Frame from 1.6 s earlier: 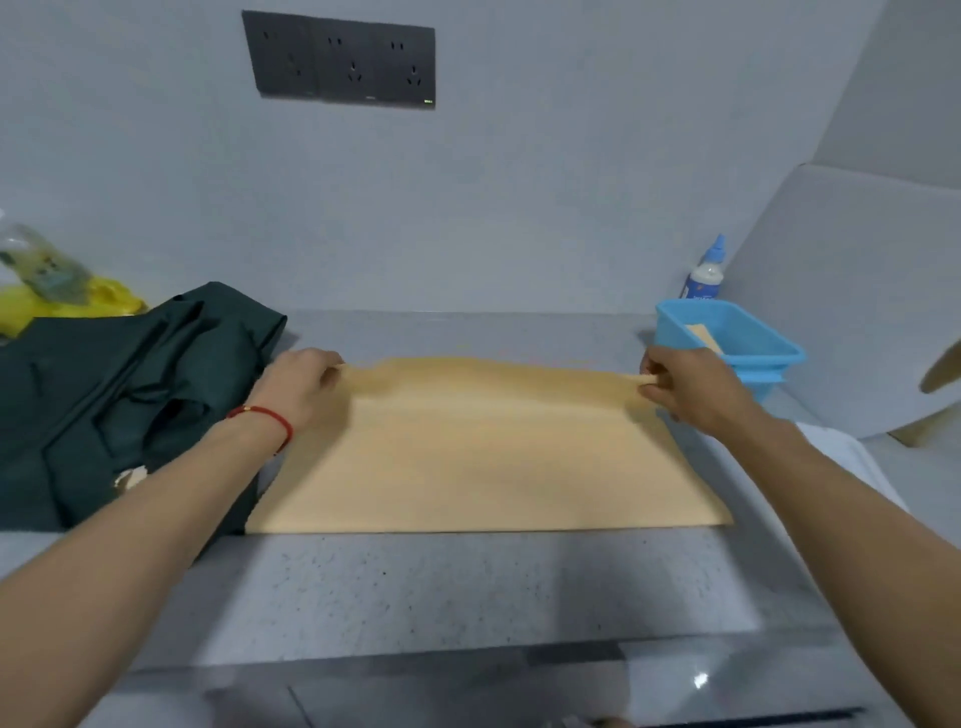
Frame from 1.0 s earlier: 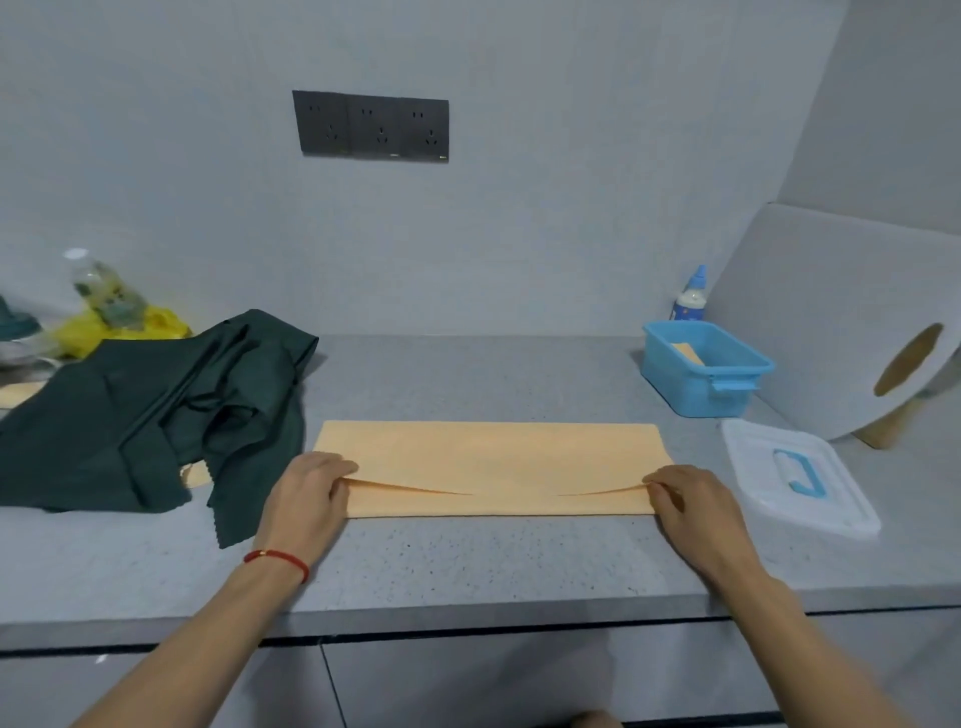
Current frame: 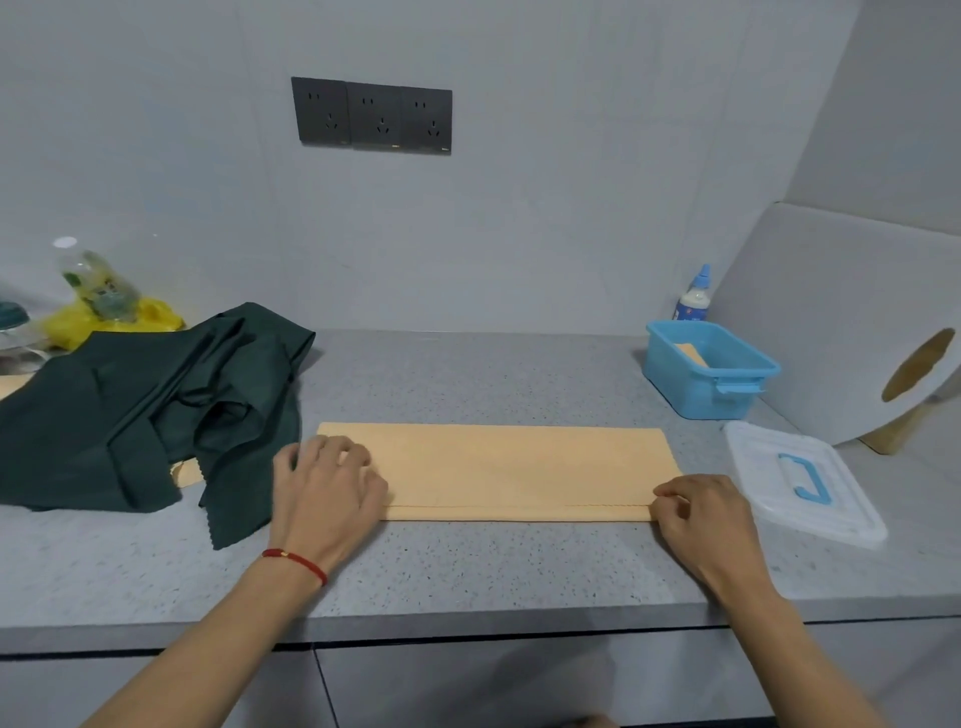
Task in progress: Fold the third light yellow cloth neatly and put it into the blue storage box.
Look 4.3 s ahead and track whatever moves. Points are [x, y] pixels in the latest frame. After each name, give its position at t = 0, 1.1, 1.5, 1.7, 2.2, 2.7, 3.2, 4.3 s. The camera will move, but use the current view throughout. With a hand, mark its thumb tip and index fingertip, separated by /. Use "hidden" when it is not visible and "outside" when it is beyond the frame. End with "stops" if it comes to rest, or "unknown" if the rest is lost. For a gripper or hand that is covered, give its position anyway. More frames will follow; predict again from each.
light yellow cloth: [499, 471] [507, 479] [507, 479] [507, 479] [507, 479] [507, 479] [495, 496] [529, 480]
left hand: [369, 468]/[365, 476] [388, 447]/[384, 413] [381, 443]/[376, 410] [375, 443]/[371, 409] [382, 446]/[378, 413] [378, 449]/[370, 416] [333, 475]/[323, 439] [501, 471]/[500, 451]
right hand: [670, 500]/[660, 499] [625, 451]/[637, 429] [452, 430]/[460, 396] [448, 452]/[460, 419] [522, 434]/[517, 390] [435, 519]/[433, 428] [440, 545]/[433, 444] [529, 480]/[533, 483]

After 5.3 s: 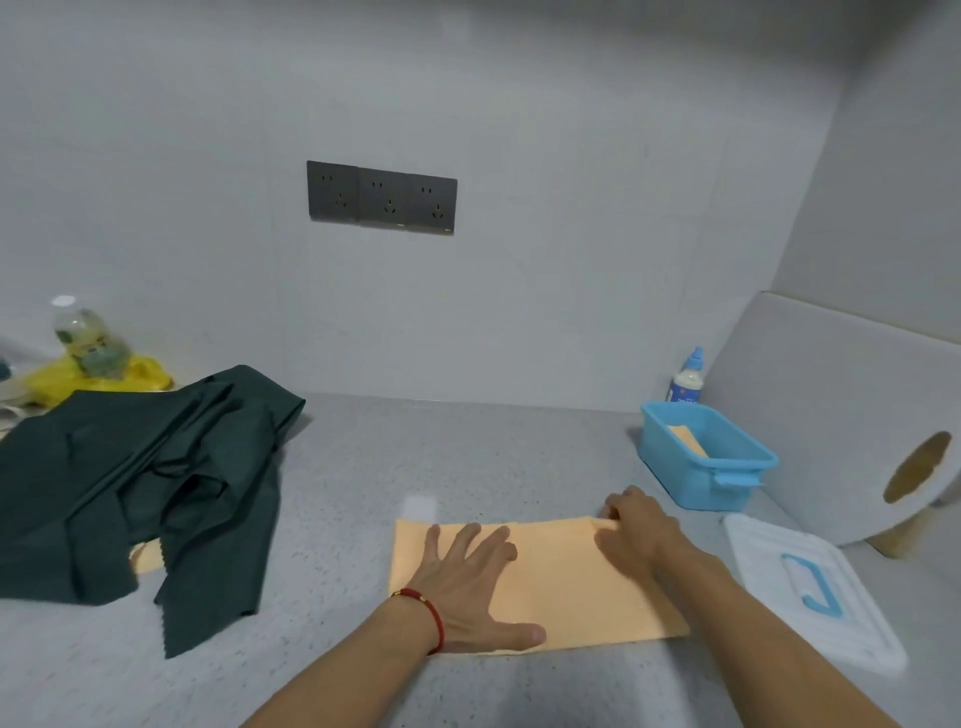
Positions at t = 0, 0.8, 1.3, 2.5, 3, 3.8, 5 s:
light yellow cloth: [541, 582] [547, 567] [488, 578] [454, 587] [457, 594] [445, 591] [469, 554]
left hand: [539, 632]/[511, 551] [548, 623]/[510, 534] [435, 556]/[448, 528] [371, 562]/[372, 522] [451, 568]/[429, 525] [403, 568]/[399, 526] [413, 548]/[411, 526]
right hand: [603, 528]/[604, 522] [609, 503]/[632, 522] [491, 493]/[488, 502] [498, 539]/[520, 560] [464, 559]/[472, 515] [480, 556]/[504, 501] [524, 545]/[513, 521]

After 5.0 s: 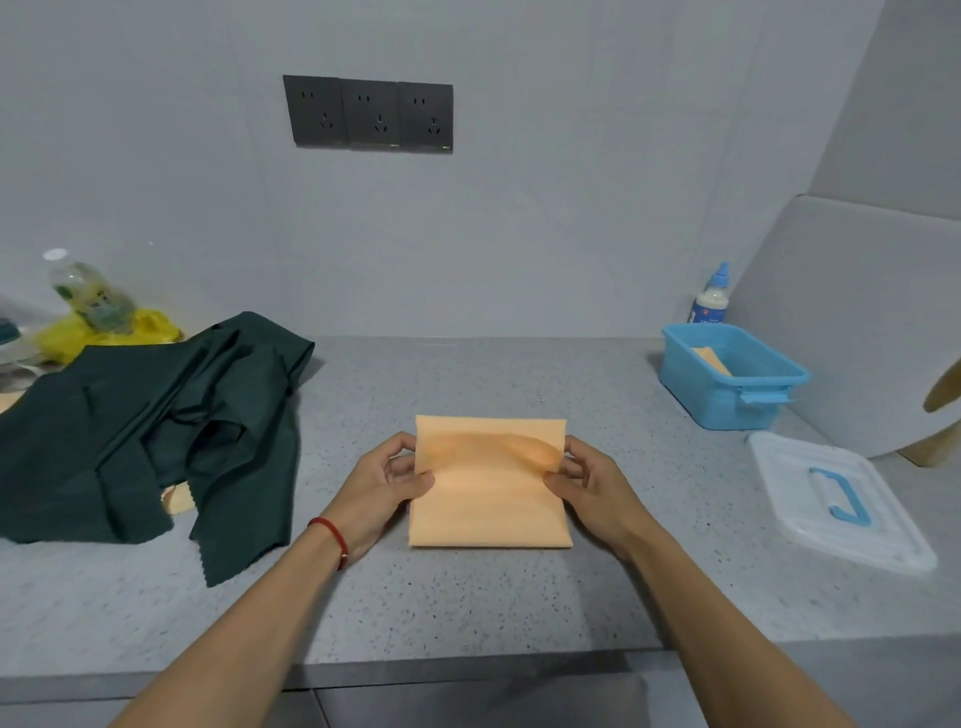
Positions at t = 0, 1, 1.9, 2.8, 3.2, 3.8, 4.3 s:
light yellow cloth: [490, 483] [501, 499] [497, 503] [494, 509] [599, 411] [737, 349] [723, 366]
left hand: [434, 481]/[430, 460] [474, 489]/[481, 458] [474, 500]/[459, 454] [436, 523]/[441, 466] [530, 411]/[533, 365] [684, 338]/[705, 337] [698, 346]/[701, 336]
right hand: [544, 472]/[533, 450] [539, 489]/[534, 472] [513, 484]/[515, 447] [550, 496]/[558, 482] [644, 426]/[667, 419] [728, 372]/[748, 364] [729, 373]/[730, 392]

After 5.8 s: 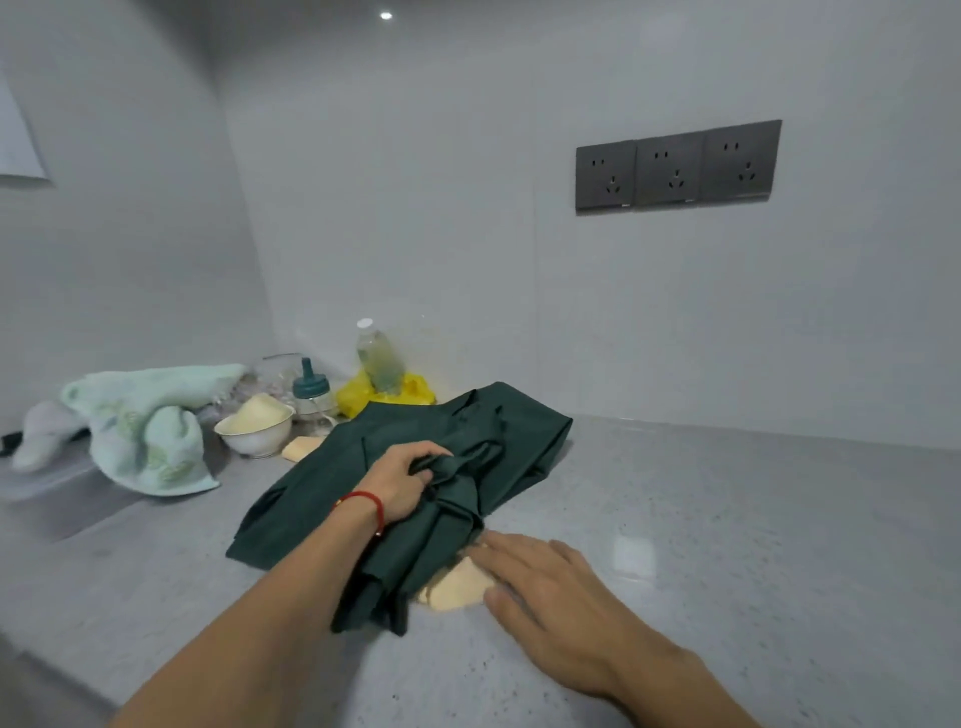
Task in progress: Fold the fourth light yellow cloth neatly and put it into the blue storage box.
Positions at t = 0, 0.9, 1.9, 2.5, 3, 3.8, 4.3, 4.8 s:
light yellow cloth: [458, 584] [789, 602] outside [960, 637] outside outside outside outside
dark green cloth: [405, 480] [499, 518] [415, 488] stops
left hand: [424, 474]/[450, 465] [648, 507]/[694, 465] [914, 629]/[917, 571] [814, 611]/[779, 635] [862, 637]/[822, 605] [919, 696]/[855, 600] [890, 670]/[812, 582] outside
right hand: [490, 585]/[467, 545] [806, 579]/[790, 592] outside outside outside outside outside outside

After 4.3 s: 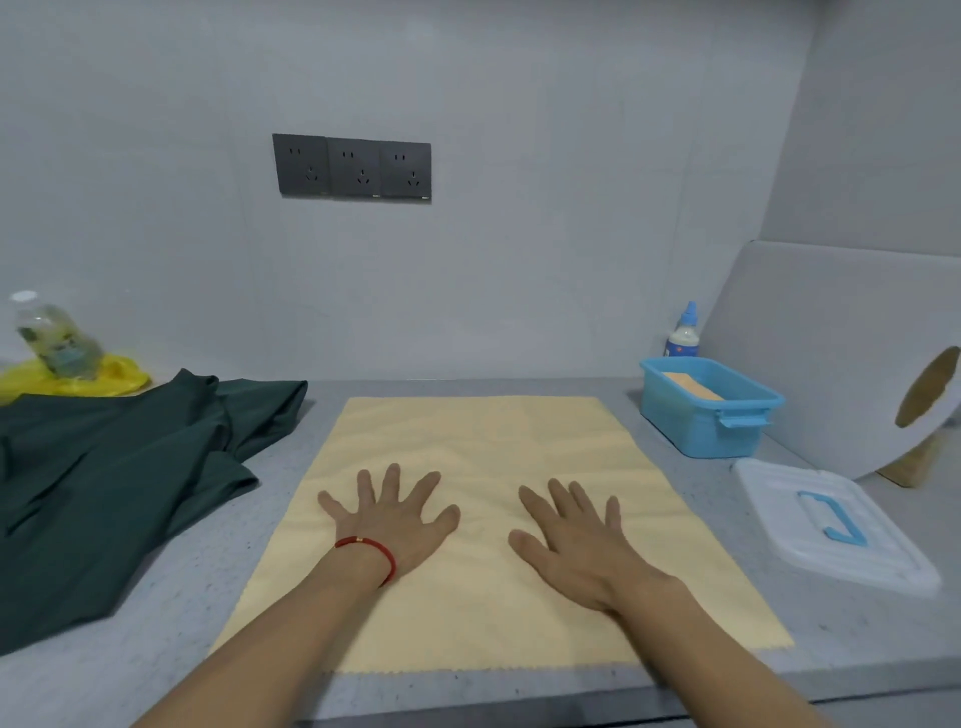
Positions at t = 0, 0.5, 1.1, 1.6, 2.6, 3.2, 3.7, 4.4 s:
light yellow cloth: [488, 510] [488, 510] [483, 519] [477, 486] [476, 470] stops
left hand: [453, 507]/[433, 471] [532, 687]/[507, 591] [383, 632]/[415, 609] [320, 492]/[302, 499] [293, 474]/[304, 489] [306, 459]/[295, 456] [473, 463]/[469, 447] [445, 486]/[434, 454]
right hand: [515, 531]/[526, 487] [567, 708]/[535, 581] [714, 613]/[728, 646] [646, 489]/[650, 500] [657, 473]/[663, 448] [657, 464]/[665, 457] [485, 438]/[478, 426] [604, 471]/[621, 461]

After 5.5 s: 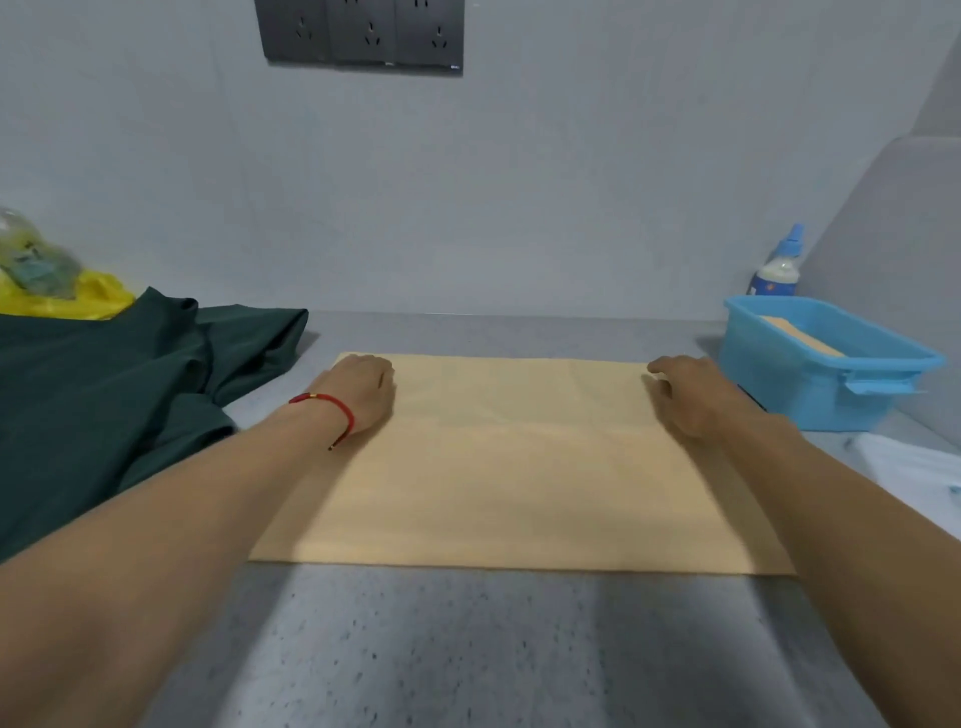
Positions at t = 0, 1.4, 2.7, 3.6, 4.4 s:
light yellow cloth: [518, 458] [519, 500] stops
left hand: [384, 372]/[380, 395] [269, 527]/[309, 500] [492, 463]/[493, 419] [349, 444]/[354, 404] [354, 445]/[358, 405]
right hand: [663, 380]/[652, 367] [777, 532]/[760, 527] [517, 470]/[515, 427] [392, 460]/[418, 413] [409, 474]/[426, 407]

